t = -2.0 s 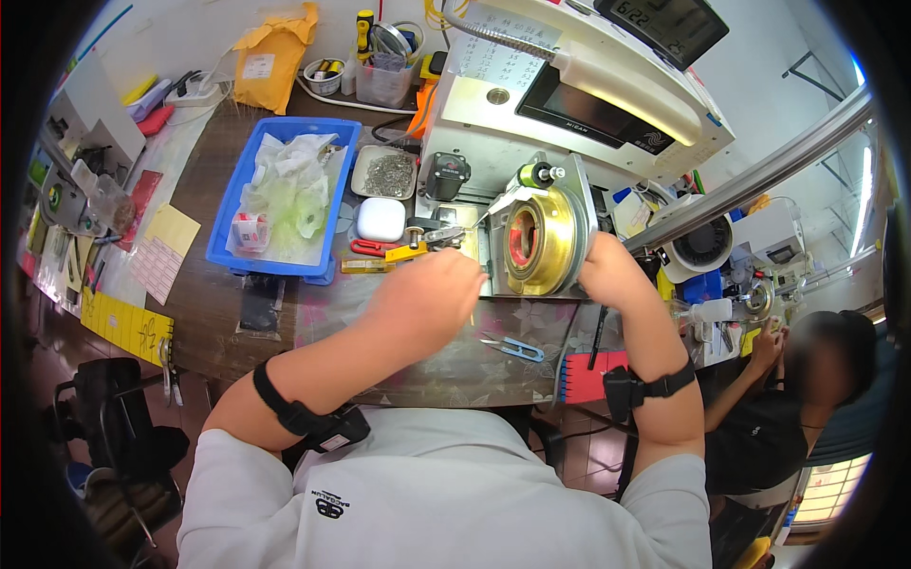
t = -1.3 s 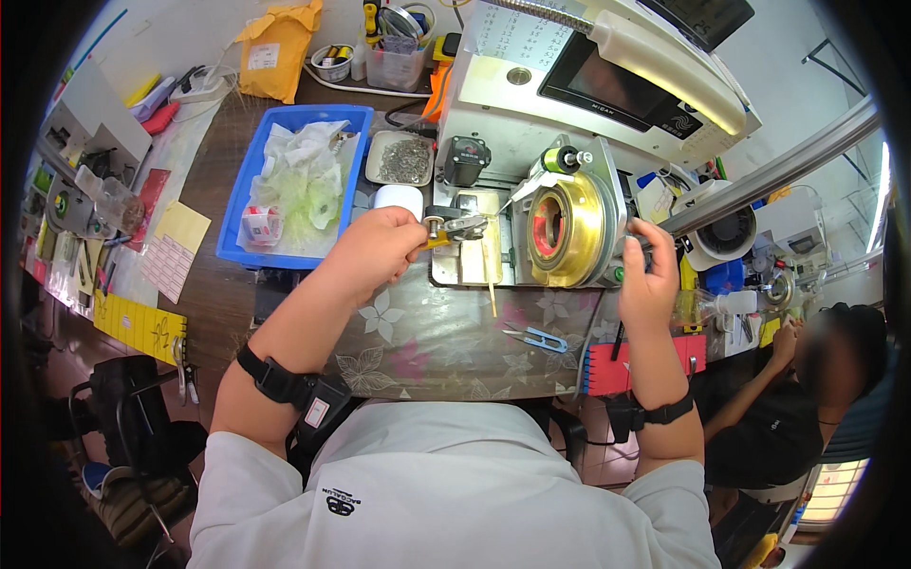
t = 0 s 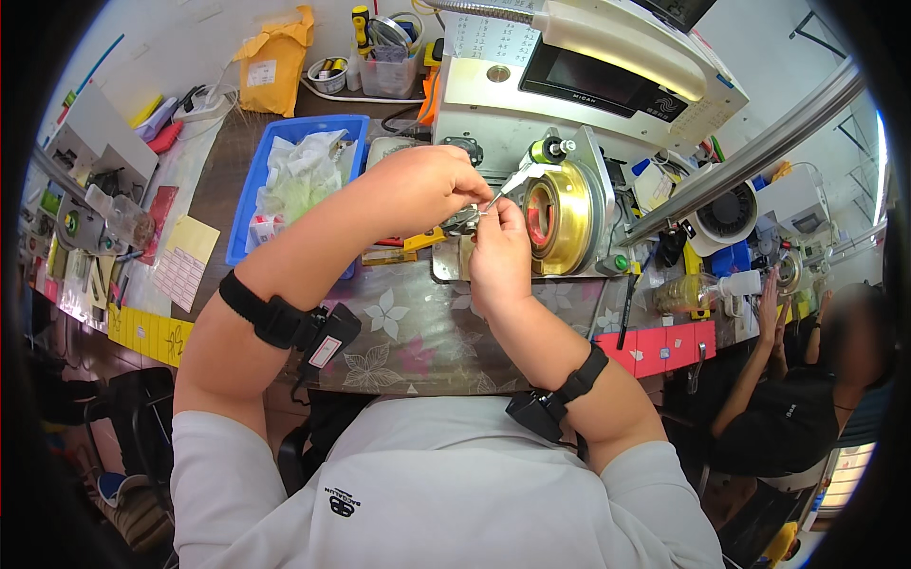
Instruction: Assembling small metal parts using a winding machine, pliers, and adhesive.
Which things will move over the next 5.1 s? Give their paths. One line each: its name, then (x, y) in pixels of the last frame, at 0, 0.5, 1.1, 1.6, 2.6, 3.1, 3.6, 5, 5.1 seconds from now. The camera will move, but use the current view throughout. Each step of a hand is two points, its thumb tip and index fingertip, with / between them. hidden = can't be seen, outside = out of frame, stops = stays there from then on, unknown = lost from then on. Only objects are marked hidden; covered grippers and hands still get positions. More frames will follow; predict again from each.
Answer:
left hand: (472, 197)/(477, 191) (471, 205)/(468, 198) (494, 270)/(483, 267) (475, 266)/(471, 264) (469, 261)/(466, 261) (469, 260)/(466, 260) (471, 261)/(468, 259) (403, 317)/(403, 316) (404, 317)/(405, 315)
right hand: (487, 200)/(473, 205) (483, 209)/(472, 209) (486, 309)/(487, 310) (494, 289)/(490, 318) (499, 321)/(511, 338) (494, 320)/(500, 346) (510, 316)/(499, 333) (638, 310)/(634, 316) (638, 308)/(634, 314)

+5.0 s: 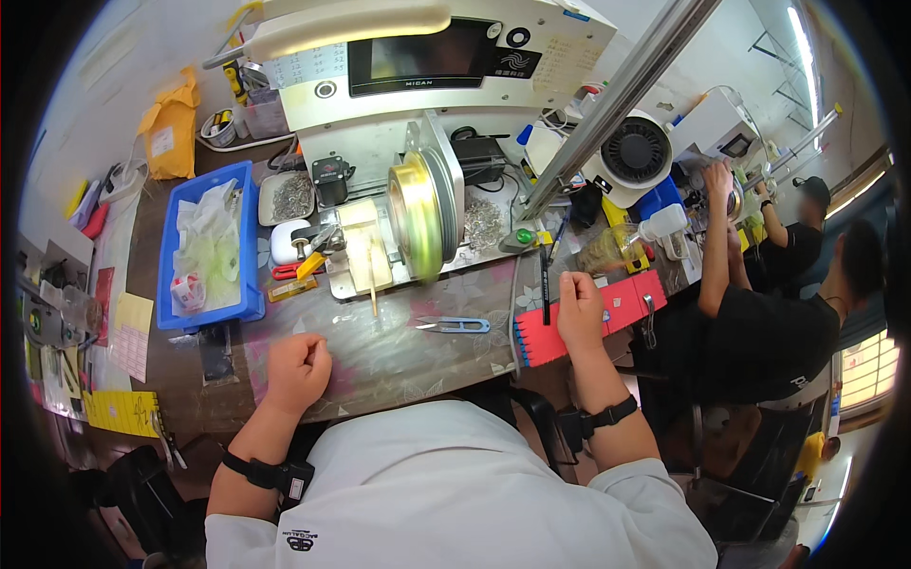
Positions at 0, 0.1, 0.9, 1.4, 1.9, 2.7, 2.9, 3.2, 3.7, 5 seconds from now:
left hand: (319, 339)/(321, 338) (320, 339)/(321, 336) (329, 342)/(329, 340) (334, 340)/(334, 338) (334, 340)/(334, 339) (339, 339)/(337, 335) (349, 332)/(346, 328) (349, 332)/(345, 330) (349, 329)/(345, 327) (352, 298)/(349, 294)
right hand: (563, 275)/(562, 283) (562, 273)/(561, 280) (567, 274)/(565, 280) (570, 272)/(567, 281) (569, 271)/(566, 279) (572, 265)/(569, 273) (583, 263)/(581, 270) (580, 260)/(578, 266) (505, 304)/(507, 291) (486, 330)/(488, 318)

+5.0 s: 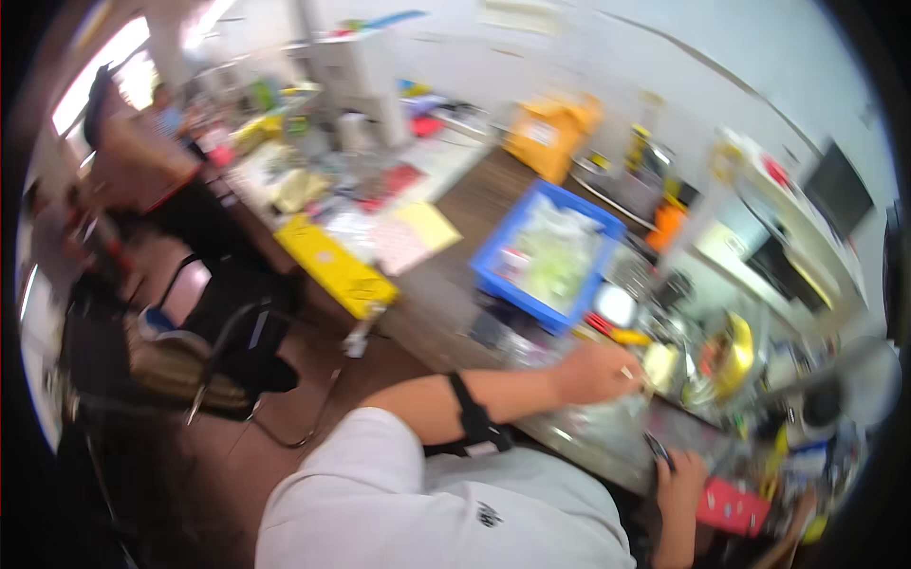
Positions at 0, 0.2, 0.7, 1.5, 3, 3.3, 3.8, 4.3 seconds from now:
blue thread snips: (659, 452) (661, 451) (649, 452) (647, 399) (650, 432) (660, 438) (675, 434) (675, 434)
left hand: (633, 378)/(628, 373) (618, 323)/(620, 311) (625, 328)/(624, 324) (679, 314)/(681, 316) (664, 348)/(668, 344) (628, 377)/(629, 369) (613, 343)/(614, 325) (609, 337)/(612, 326)
right hand: (663, 463)/(670, 456) (658, 459)/(663, 453) (637, 461)/(635, 444) (646, 409)/(621, 409) (639, 445)/(642, 432) (649, 441)/(669, 422) (660, 350)/(652, 351) (675, 337)/(668, 336)

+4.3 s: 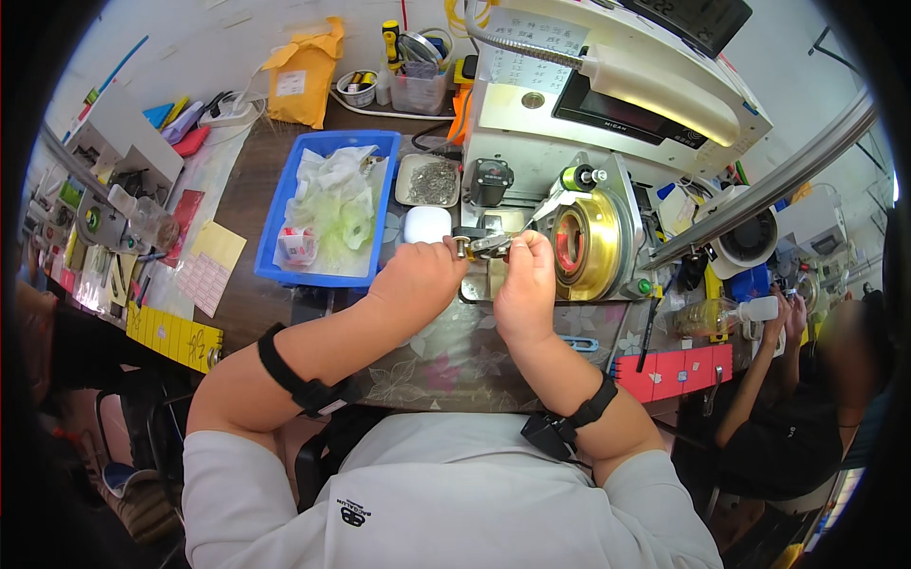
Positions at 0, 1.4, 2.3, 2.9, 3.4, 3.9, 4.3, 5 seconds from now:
white glue bottle with nozzle: (760, 309) (760, 309) (680, 330) (666, 337) (650, 343) (644, 345) (673, 363) (758, 309)
yellow-handled metal clamp: (461, 250) (443, 255) stops
small metal hook with thread: (514, 242) (547, 296) (551, 298) (555, 299) (550, 304) (549, 306) (540, 308) (535, 302)
left hand: (441, 271)/(439, 257) (537, 296)/(535, 295) (538, 306)/(540, 301) (542, 311)/(545, 304) (539, 316)/(540, 310) (537, 317)/(538, 311) (532, 319)/(532, 310) (524, 306)/(523, 302)
right hand: (517, 239)/(509, 242) (791, 324)/(790, 325) (678, 347)/(683, 302) (648, 338)/(662, 306) (642, 352)/(643, 311) (637, 348)/(632, 317) (665, 386)/(666, 341) (747, 308)/(757, 313)

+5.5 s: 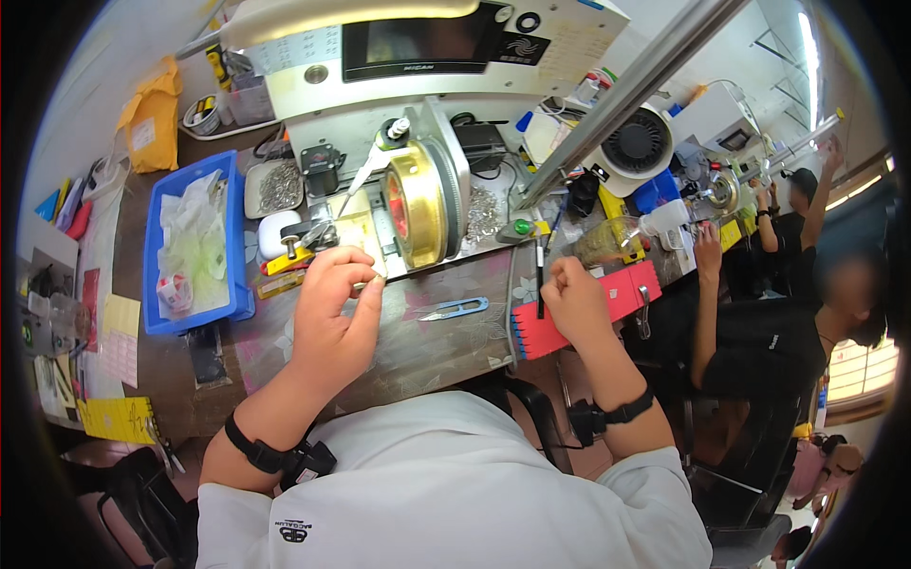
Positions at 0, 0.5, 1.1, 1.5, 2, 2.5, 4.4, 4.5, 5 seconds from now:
black pen with white band: (539, 279) (552, 272) (593, 301) (511, 298) (447, 281) (444, 274) hidden hidden hidden
left hand: (377, 285)/(372, 279) (377, 284)/(375, 275) (380, 280)/(375, 274) (376, 277)/(372, 274) (383, 291)/(378, 282) (385, 293)/(380, 284) (389, 287)/(389, 283) (376, 252)/(380, 243) (405, 288)/(412, 261)
right hand: (546, 285)/(555, 279) (540, 282)/(548, 278) (583, 298)/(577, 301) (495, 307)/(491, 283) (436, 285)/(442, 264) (433, 279)/(438, 262) (478, 246)/(476, 230) (478, 243)/(477, 236) (465, 325)/(463, 320)

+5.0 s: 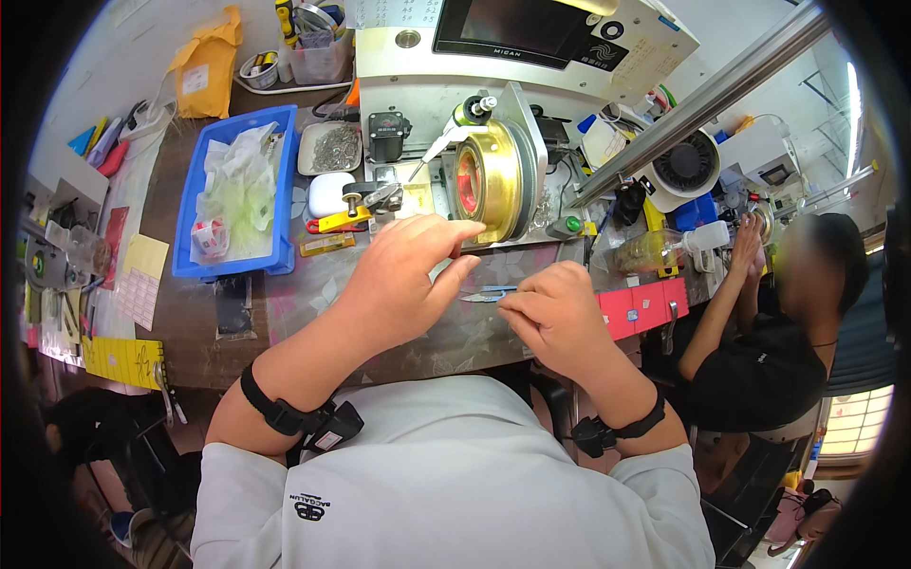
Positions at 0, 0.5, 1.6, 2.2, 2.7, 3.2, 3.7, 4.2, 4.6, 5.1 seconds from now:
left hand: (464, 263)/(476, 237) (477, 312)/(480, 305) (483, 323)/(481, 318) (510, 327)/(513, 323) (500, 380)/(513, 373) (498, 374)/(516, 372) (472, 396)/(491, 388) (496, 316)/(506, 306) (494, 324)/(508, 318) (511, 334)/(521, 324)
right hand: (511, 310)/(510, 304) (499, 321)/(504, 314) (614, 200)/(606, 209) (621, 203)/(614, 212) (629, 329)/(628, 314) unknown

